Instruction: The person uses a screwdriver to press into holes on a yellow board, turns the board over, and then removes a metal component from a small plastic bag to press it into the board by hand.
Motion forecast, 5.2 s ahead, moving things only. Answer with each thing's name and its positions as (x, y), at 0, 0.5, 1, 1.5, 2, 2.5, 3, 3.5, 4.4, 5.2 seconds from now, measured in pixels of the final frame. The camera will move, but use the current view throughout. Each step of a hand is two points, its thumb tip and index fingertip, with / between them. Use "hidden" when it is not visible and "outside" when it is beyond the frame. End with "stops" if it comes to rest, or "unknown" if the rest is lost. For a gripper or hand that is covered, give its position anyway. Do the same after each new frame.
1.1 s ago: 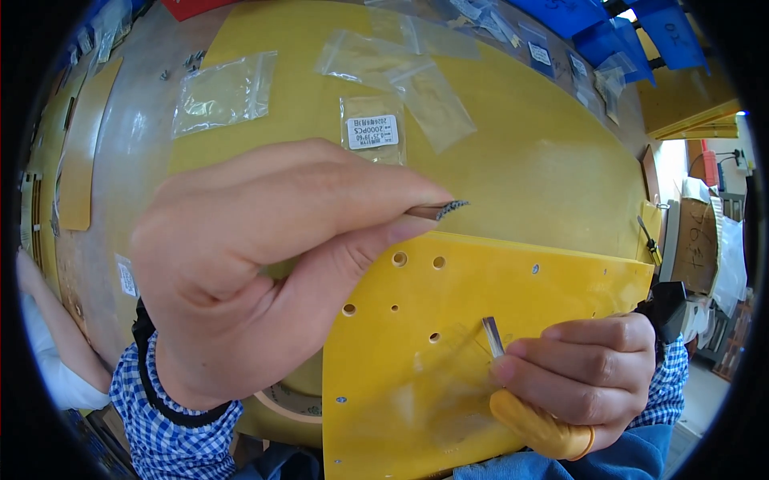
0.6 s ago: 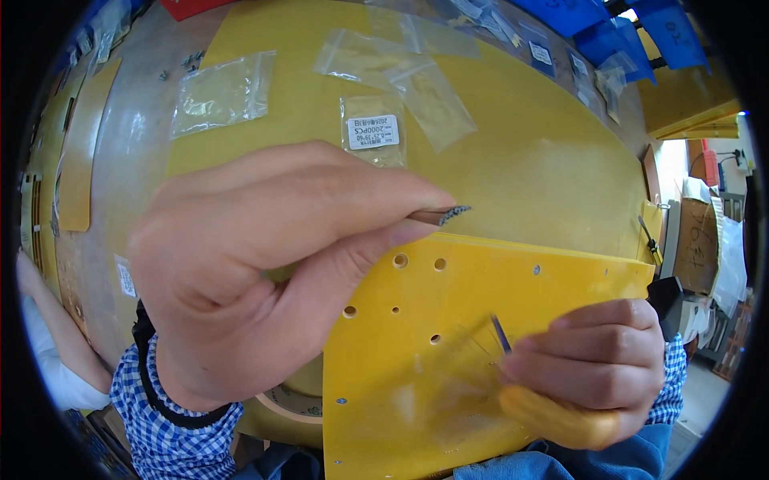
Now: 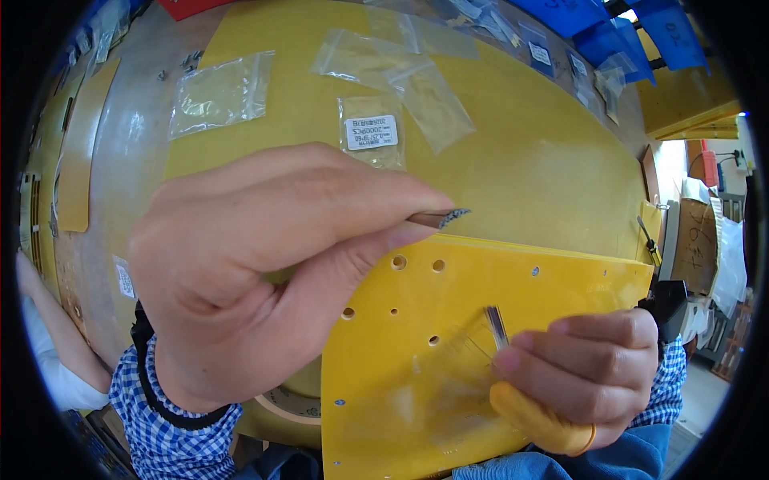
thick bundle of dark-tipped metal pins: (441, 220) (439, 216) (441, 214) (443, 213) (439, 213) (436, 213) hidden hidden (413, 221) (397, 219)
small bunch of thin silver pins: (497, 329) (494, 340) (495, 318) (488, 341) (492, 325) (506, 341) (509, 329) (491, 347) (505, 352) (509, 344)
right hand: (518, 386)/(504, 391) (518, 394)/(506, 399) (515, 382)/(500, 391) (511, 393)/(499, 400) (512, 388)/(499, 392) (530, 393)/(514, 399) (525, 392)/(512, 395) (515, 396)/(503, 400) (534, 396)/(526, 401) (534, 388)/(525, 394)

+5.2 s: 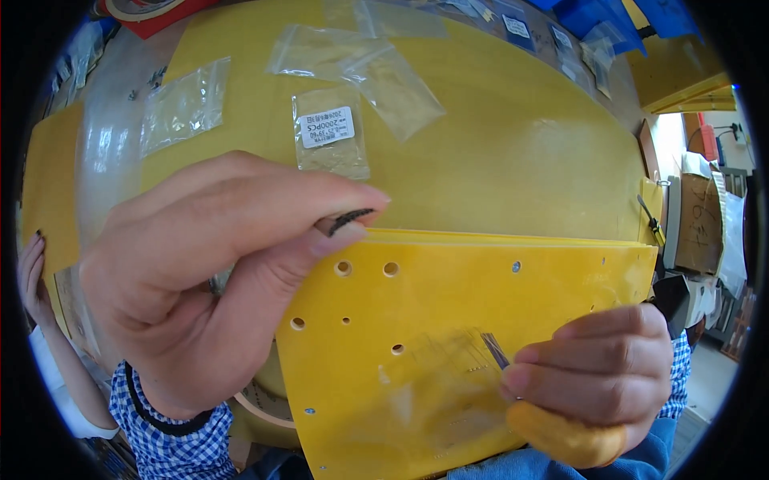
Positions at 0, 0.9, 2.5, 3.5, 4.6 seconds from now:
small bunch of thin silver pins: (496, 353) (501, 343) (508, 344) (518, 356) (497, 348)
right hand: (524, 402)/(513, 409) (525, 398)/(515, 402) (531, 403)/(523, 400) (540, 409)/(539, 413) (513, 400)/(495, 407)

